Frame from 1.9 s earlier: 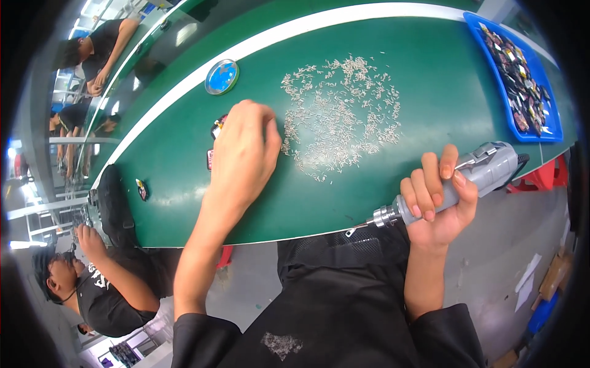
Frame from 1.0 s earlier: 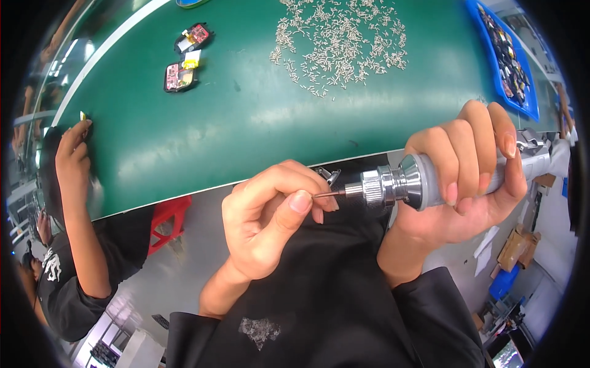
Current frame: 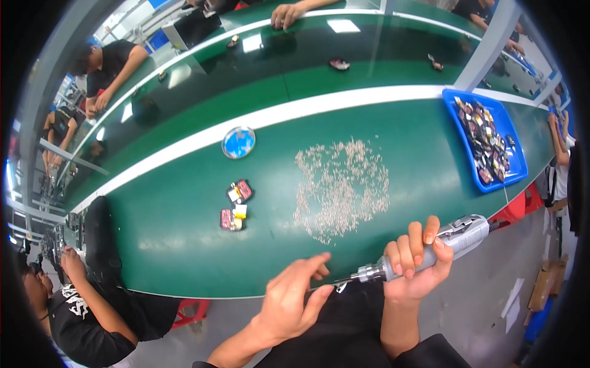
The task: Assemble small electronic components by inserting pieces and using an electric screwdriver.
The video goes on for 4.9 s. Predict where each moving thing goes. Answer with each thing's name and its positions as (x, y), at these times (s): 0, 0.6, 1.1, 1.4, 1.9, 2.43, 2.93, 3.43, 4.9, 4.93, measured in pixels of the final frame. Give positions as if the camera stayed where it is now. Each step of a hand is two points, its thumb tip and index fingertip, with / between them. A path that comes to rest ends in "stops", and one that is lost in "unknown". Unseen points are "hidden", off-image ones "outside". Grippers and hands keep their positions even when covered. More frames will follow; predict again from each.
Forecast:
grey electric screwdriver: (429, 252) (432, 232) (428, 230) (429, 232) (428, 235) (419, 236) (386, 276) (359, 284) (332, 253) (331, 252)
black casing with red circuit board: (339, 64) (329, 67) (317, 85) (317, 87) (293, 147) (284, 258) (302, 265) (309, 268) stops
left hand: (324, 278)/(324, 260) (331, 72)/(322, 56) (297, 106)/(304, 96) (300, 92)/(307, 78) (285, 158)/(299, 134) (277, 271)/(285, 248) (287, 268)/(295, 255) (292, 283)/(297, 262) stops
right hand: (439, 238)/(429, 242) (426, 229)/(418, 231) (428, 225)/(420, 228) (431, 222)/(424, 226) (433, 226)/(423, 228) (438, 216)/(431, 217) (397, 260)/(386, 262) (341, 282)/(333, 280) (343, 237)/(339, 241) (340, 236)/(337, 240)

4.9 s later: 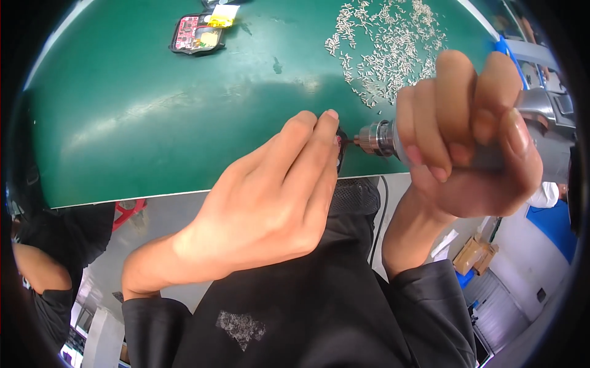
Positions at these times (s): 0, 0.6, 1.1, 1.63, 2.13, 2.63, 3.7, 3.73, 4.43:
grey electric screwdriver: (468, 141) (487, 156) (477, 158) (479, 162) (475, 161) (473, 158) (473, 159) (473, 159) (477, 215)
black casing with red circuit board: (339, 150) (82, 131) (40, 133) stops
left hand: (299, 169)/(320, 140) (103, 141)/(82, 103) (299, 49)/(313, 36) (296, 42)/(313, 33) (285, 32)/(297, 25) (276, 55)/(290, 38) (274, 54)/(298, 39) (273, 54)/(298, 38) (353, 203)/(354, 195)
right hand: (524, 127)/(491, 125) (508, 155)/(497, 151) (491, 149)/(483, 147) (489, 150)/(484, 150) (491, 149)/(485, 150) (491, 147)/(485, 146) (491, 148)/(485, 145) (491, 148)/(485, 146) (523, 221)/(518, 209)

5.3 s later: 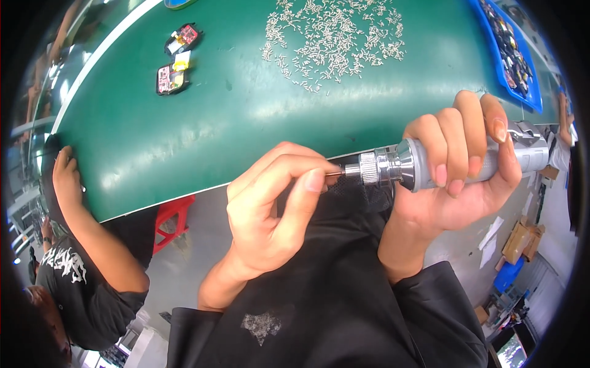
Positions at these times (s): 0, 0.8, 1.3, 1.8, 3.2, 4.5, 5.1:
grey electric screwdriver: (452, 160) (462, 112) (463, 117) (452, 122) (434, 137) (447, 94) (463, 126)
black casing with red circuit board: hidden outside outside (242, 65) (248, 138) (222, 154) (62, 138)
left hand: (318, 171)/(324, 171) outside outside (230, 132)/(245, 79) (256, 184)/(267, 143) (229, 184)/(233, 150) (244, 71)/(251, 54)
right hand: (515, 146)/(501, 136) (464, 103)/(452, 105) (459, 115)/(447, 117) (471, 105)/(460, 107) (514, 101)/(482, 103) (486, 97)/(445, 63) (482, 108)/(471, 107)

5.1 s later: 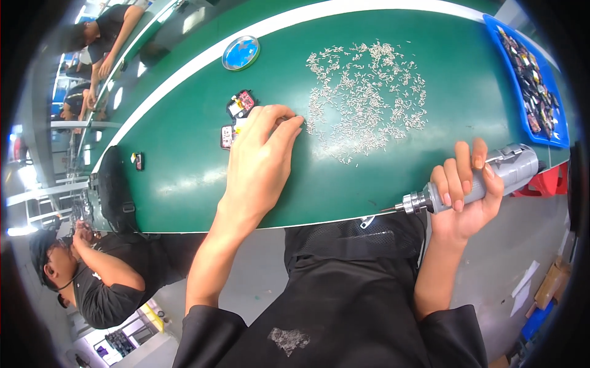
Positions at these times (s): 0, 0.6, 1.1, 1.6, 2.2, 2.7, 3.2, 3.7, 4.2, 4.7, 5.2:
grey electric screwdriver: (472, 184) (475, 188) (472, 187) (470, 191) (470, 191) (458, 213) (448, 218) (444, 231) (430, 236) (438, 212) (471, 182)
left hand: (294, 132)/(299, 119) (286, 146)/(283, 146) (284, 154)/(285, 150) (286, 155)/(290, 152) (280, 153)/(287, 156) (322, 205)/(314, 212) (296, 188)/(299, 185) (310, 223)/(329, 201) (318, 236)/(339, 219) (336, 224)/(349, 205) (251, 67)/(245, 83)
right hand: (491, 165)/(481, 166) (490, 172)/(480, 171) (494, 167)/(485, 165) (493, 171)/(483, 169) (494, 170)/(484, 168) (495, 194)/(487, 191) (481, 196)/(473, 196) (505, 218)/(498, 204) (496, 221)/(484, 209) (491, 184)/(479, 177) (482, 161)/(474, 165)

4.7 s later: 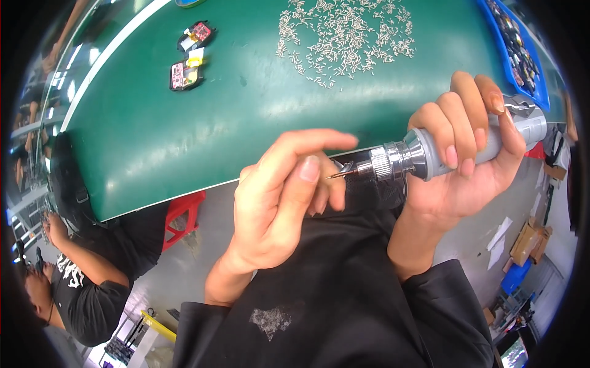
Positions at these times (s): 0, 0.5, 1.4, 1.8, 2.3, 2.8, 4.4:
grey electric screwdriver: (456, 147) (472, 123) (465, 133) (416, 164) (398, 175) (448, 123) (469, 112)
black casing with red circuit board: hidden outside (276, 98) (288, 123) (310, 140) (304, 136) (97, 145)
left hand: (331, 169)/(341, 146) (207, 1)/(199, 20) (262, 142)/(267, 92) (275, 141)/(282, 113) (295, 179)/(300, 138) (291, 181)/(296, 140) (158, 126)/(142, 95)
right hand: (513, 118)/(500, 109) (481, 103)/(472, 105) (480, 115)/(469, 114) (420, 150)/(405, 151) (356, 169)/(349, 163) (528, 84)/(492, 87) (490, 91)/(478, 94)

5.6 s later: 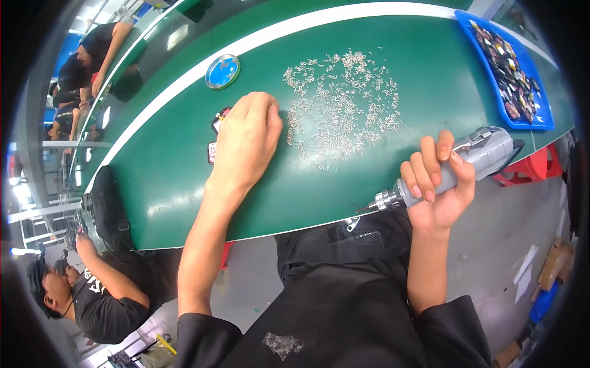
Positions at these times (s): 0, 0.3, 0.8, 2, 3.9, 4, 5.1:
grey electric screwdriver: (452, 172) (451, 178) (415, 219) (440, 183) (390, 221) (384, 222) (363, 221)
black casing with red circuit board: hidden hidden hidden hidden (302, 194) (304, 194) (317, 202)
left hand: (271, 107)/(270, 104) (266, 130)/(269, 121) (297, 229)/(311, 232) (282, 193)/(282, 182) (290, 201)/(292, 187) (291, 201)/(292, 187) (294, 230)/(300, 197)
right hand: (458, 154)/(448, 160) (461, 156)/(451, 163) (475, 192)/(460, 189) (463, 158)/(452, 163) (390, 210)/(380, 213) (383, 212)/(372, 215) (338, 224)/(334, 220)

